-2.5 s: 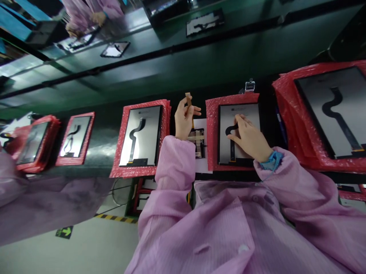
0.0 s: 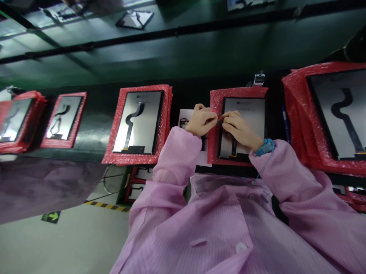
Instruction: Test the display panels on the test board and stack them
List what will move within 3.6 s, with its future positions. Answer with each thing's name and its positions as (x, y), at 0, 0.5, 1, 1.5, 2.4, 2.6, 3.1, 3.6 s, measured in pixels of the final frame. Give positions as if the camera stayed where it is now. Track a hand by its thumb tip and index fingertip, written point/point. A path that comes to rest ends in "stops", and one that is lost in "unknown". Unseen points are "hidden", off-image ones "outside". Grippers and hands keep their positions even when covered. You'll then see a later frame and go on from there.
orange flex cable: (218, 119) (218, 119) (219, 119) (217, 121) (214, 124) (208, 122) (203, 119) (203, 119)
left hand: (216, 120)/(213, 125) (216, 121)/(213, 125) (216, 121)/(213, 126) (217, 121)/(213, 127) (218, 126)/(215, 127) (208, 120)/(207, 119) (205, 150)/(204, 139) (210, 152)/(213, 142)
right hand: (222, 124)/(223, 130) (221, 124)/(222, 130) (222, 124)/(223, 131) (221, 125)/(221, 131) (220, 128)/(219, 132) (221, 124)/(219, 128) (233, 117)/(227, 116) (260, 140)/(260, 134)

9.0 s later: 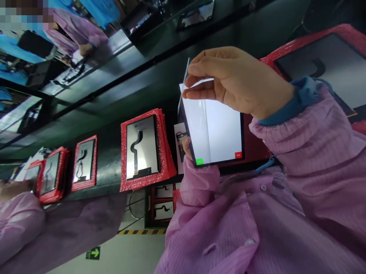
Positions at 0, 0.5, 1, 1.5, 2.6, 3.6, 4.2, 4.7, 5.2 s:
display panel with black ribbon cable: hidden (214, 119) (212, 117) (219, 117) (210, 122) (226, 120) (232, 123) (234, 124) (232, 126)
orange flex cable: hidden hidden hidden hidden hidden (186, 125) (186, 125) (186, 125) (197, 129)
clear protective film: (197, 114) (243, 113) (242, 115) (242, 117) hidden hidden hidden hidden hidden
right hand: (187, 65)/(195, 77) (228, 86)/(215, 64) unknown

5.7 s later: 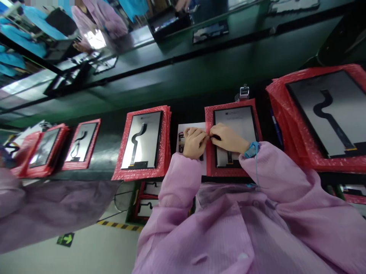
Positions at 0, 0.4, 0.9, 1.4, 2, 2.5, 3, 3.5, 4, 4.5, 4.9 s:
display panel with black ribbon cable: (236, 137) (236, 137) (236, 137) (234, 134) (228, 140) (133, 137) (142, 137) stops
red bubble wrap sleeve: (210, 145) (210, 145) (210, 145) (211, 132) (198, 136) (107, 139) (120, 131) (122, 142) stops
display panel with black ribbon cable: (332, 113) (332, 113) (332, 113) (332, 113) (332, 113) (332, 113) (332, 113) (332, 113) (332, 113) (292, 134) (232, 146)
red bubble wrap sleeve: (297, 122) (297, 122) (297, 122) (297, 122) (297, 122) (297, 122) (297, 122) (297, 122) (293, 122) (263, 133) (207, 146)
orange flex cable: (205, 135) (207, 137) (191, 119) stops
left hand: (206, 135)/(207, 139) (206, 136)/(207, 141) (210, 147)/(197, 131) (229, 164)/(213, 140) (209, 156)/(200, 142) (121, 149)/(112, 156) (127, 145)/(125, 151) (173, 143)/(168, 134) (298, 157)/(289, 148) (284, 149)/(271, 140) (224, 161)/(218, 152)
right hand: (212, 138)/(211, 140) (210, 138)/(212, 141) (246, 102)/(247, 98) (251, 91)/(249, 90) (251, 91)/(250, 95) (240, 103)/(246, 84) (236, 99)/(240, 87) (236, 136)/(241, 117) (319, 156)/(321, 157) (273, 172)/(272, 171) (272, 136)/(266, 127)

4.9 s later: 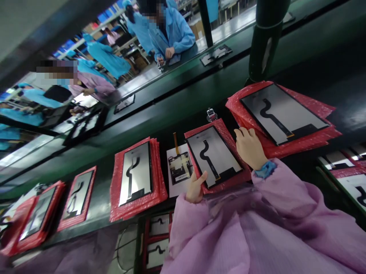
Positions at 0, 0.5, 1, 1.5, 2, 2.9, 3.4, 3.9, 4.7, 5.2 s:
blue marker pen: hidden (238, 123) (240, 165) (240, 154) (231, 161) (333, 108) (330, 109) (250, 155) (227, 122) (230, 128)
blue pen cap: hidden hidden (226, 181) (207, 166) (207, 162) (206, 165) (205, 164) (222, 172) hidden hidden
left hand: (207, 170)/(205, 164) (204, 168)/(198, 161) (228, 183)/(230, 193) (206, 171)/(210, 168) (205, 165)/(210, 163) (204, 166)/(208, 169) (205, 166)/(207, 165) (218, 173)/(226, 176) (190, 146)/(189, 145) (177, 146)/(170, 135)
right hand: (239, 138)/(234, 133) (239, 134)/(236, 131) (225, 171)/(227, 180) (223, 154)/(230, 157) (218, 162)/(226, 167) (298, 114)/(306, 122) (298, 116)/(308, 123) (234, 150)/(238, 162) (221, 131)/(226, 137) (205, 141)/(203, 136)

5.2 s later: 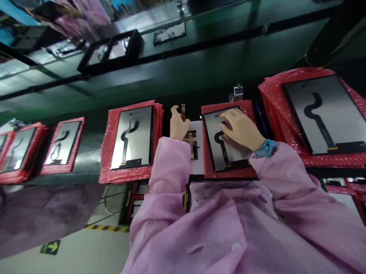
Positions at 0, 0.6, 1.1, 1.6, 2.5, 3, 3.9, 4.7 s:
orange flex cable: (184, 113) (182, 113) (194, 118) (206, 134) (206, 136) (202, 136) (193, 132) (193, 132)
left hand: (185, 121)/(180, 105) (182, 103)/(187, 109) (197, 115)/(200, 123) (204, 133)/(202, 140) (206, 136)/(204, 142) (209, 138)/(204, 142) (190, 150)/(189, 145) (210, 161)/(210, 149)
right hand: (223, 125)/(220, 119) (219, 141)/(216, 121) (218, 126)/(209, 119) (209, 135)/(212, 141) (209, 137)/(210, 142) (210, 139)/(211, 142) (214, 126)/(212, 132) (248, 145)/(249, 138)

